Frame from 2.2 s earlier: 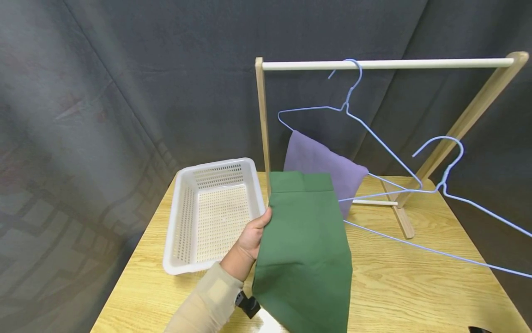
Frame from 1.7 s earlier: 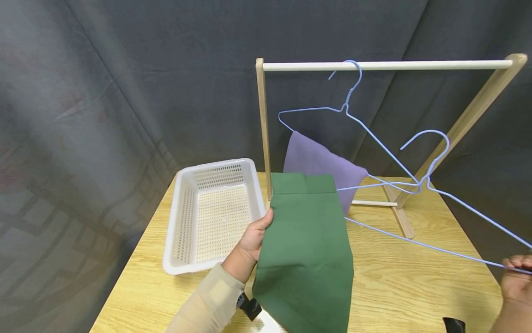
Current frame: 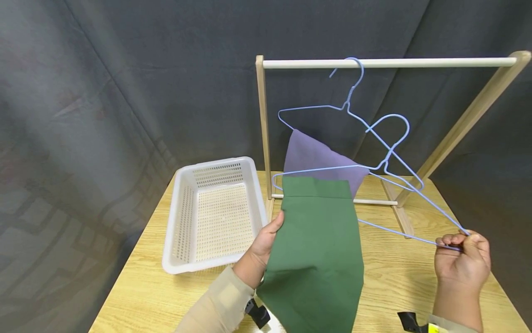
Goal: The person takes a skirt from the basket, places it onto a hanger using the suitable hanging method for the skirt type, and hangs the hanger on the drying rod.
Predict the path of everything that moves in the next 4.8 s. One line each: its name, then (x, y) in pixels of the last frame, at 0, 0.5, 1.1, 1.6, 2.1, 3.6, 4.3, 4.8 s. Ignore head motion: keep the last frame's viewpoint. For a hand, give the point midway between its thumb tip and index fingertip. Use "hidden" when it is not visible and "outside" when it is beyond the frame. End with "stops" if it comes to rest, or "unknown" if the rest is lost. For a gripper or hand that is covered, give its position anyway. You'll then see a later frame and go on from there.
green skirt: (316, 254) (318, 255) (320, 256) (321, 256) (322, 248) (313, 253) (319, 263) (328, 269)
blue wire hanger: (382, 171) (368, 176) (356, 178) (345, 182) (335, 203) (334, 203) (333, 198) (341, 197)
left hand: (291, 218) (294, 219) (298, 219) (297, 218) (292, 211) (286, 196) (284, 206) (288, 221)
right hand: (484, 237) (470, 236) (458, 233) (447, 231) (439, 233) (438, 240) (447, 243) (460, 247)

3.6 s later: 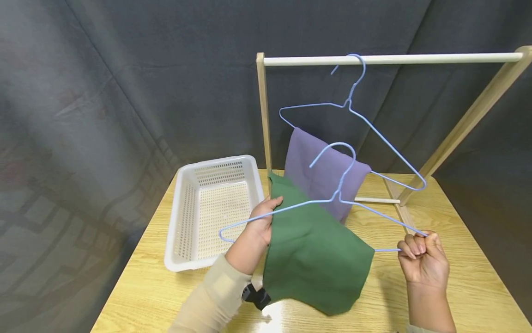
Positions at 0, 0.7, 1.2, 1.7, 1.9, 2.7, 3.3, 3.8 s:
green skirt: (314, 252) (320, 262) (329, 267) (335, 269) (339, 270) (338, 259) (334, 258) (340, 259)
blue wire hanger: (336, 202) (334, 197) (343, 195) (350, 197) (353, 198) (344, 181) (346, 174) (355, 180)
left hand: (287, 194) (285, 205) (289, 220) (283, 223) (269, 215) (258, 204) (259, 191) (266, 192)
right hand: (441, 239) (449, 242) (463, 246) (477, 251) (484, 252) (476, 228) (451, 227) (466, 232)

